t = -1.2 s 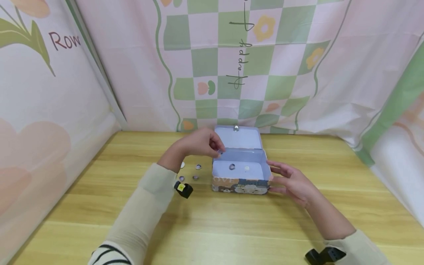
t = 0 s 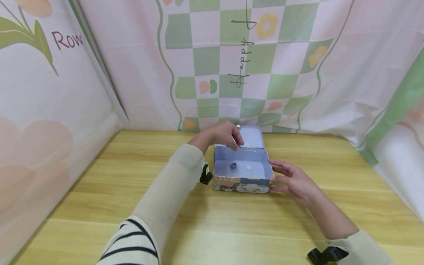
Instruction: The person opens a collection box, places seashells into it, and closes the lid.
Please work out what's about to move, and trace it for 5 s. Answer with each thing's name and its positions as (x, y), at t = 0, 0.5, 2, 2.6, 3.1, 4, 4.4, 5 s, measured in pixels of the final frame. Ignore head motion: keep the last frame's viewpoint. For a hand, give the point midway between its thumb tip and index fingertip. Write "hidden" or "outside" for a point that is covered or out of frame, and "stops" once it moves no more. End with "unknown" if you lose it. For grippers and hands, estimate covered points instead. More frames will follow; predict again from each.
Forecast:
small purple seashell: (239, 147) (240, 171) hidden hidden hidden hidden hidden hidden
left hand: (248, 148) (249, 148) (227, 147) (203, 148) (188, 153) (184, 167) stops

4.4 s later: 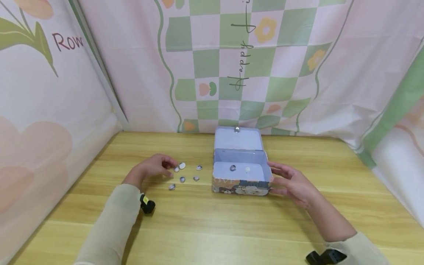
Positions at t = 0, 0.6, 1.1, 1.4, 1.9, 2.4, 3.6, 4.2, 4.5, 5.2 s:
small pale seashell: (176, 169) (175, 171) (175, 170) (175, 168) (178, 166) (186, 161) (207, 153) (221, 150) (229, 148) (236, 148)
left hand: (184, 171) (184, 172) (185, 172) (185, 169) (188, 166) (196, 162) (216, 155) (231, 151) (239, 149) (245, 149)

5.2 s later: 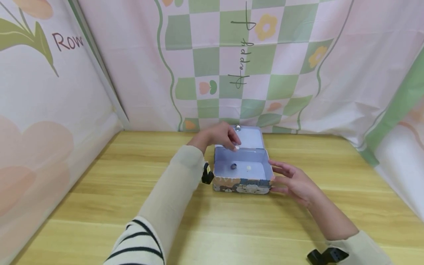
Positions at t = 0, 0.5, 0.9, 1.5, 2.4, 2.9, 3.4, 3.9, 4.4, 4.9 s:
small pale seashell: (237, 146) (236, 148) (247, 176) stops
left hand: (246, 148) (246, 149) (246, 146) (240, 142) (228, 144) (213, 147) (199, 152) (191, 164) (185, 178) (182, 187)

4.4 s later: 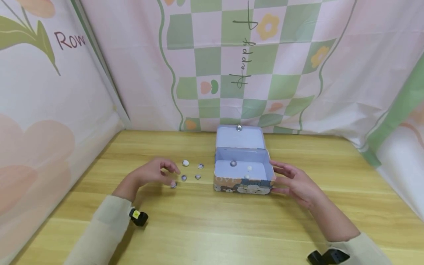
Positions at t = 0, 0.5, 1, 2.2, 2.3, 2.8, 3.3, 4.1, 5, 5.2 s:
purple-gray seashell: (174, 185) (174, 185) (174, 185) (186, 173) (188, 170) (200, 163) (213, 157) (237, 148) (253, 173) (253, 173)
left hand: (186, 178) (183, 187) (183, 186) (196, 174) (198, 172) (210, 166) (224, 160) (246, 150) (253, 147) (251, 145)

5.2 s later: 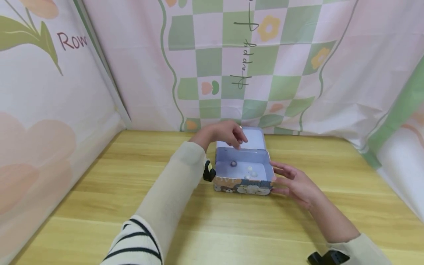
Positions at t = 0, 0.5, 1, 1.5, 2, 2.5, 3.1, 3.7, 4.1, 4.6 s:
left hand: (252, 145) (244, 141) (233, 142) (217, 147) (205, 152) (199, 157) (195, 161) stops

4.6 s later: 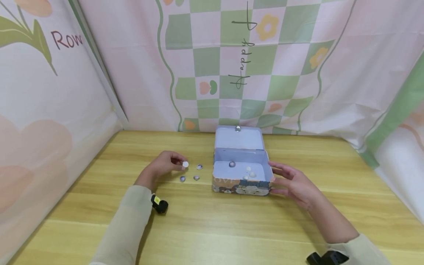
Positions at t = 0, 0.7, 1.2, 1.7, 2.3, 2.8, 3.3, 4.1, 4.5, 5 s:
round white seashell: (185, 164) (189, 158) (195, 152) (206, 148) (218, 144) (226, 147) (232, 151) hidden hidden hidden
left hand: (195, 165) (198, 159) (205, 153) (216, 149) (227, 145) (235, 148) (240, 152) (239, 149) (223, 152) (205, 165)

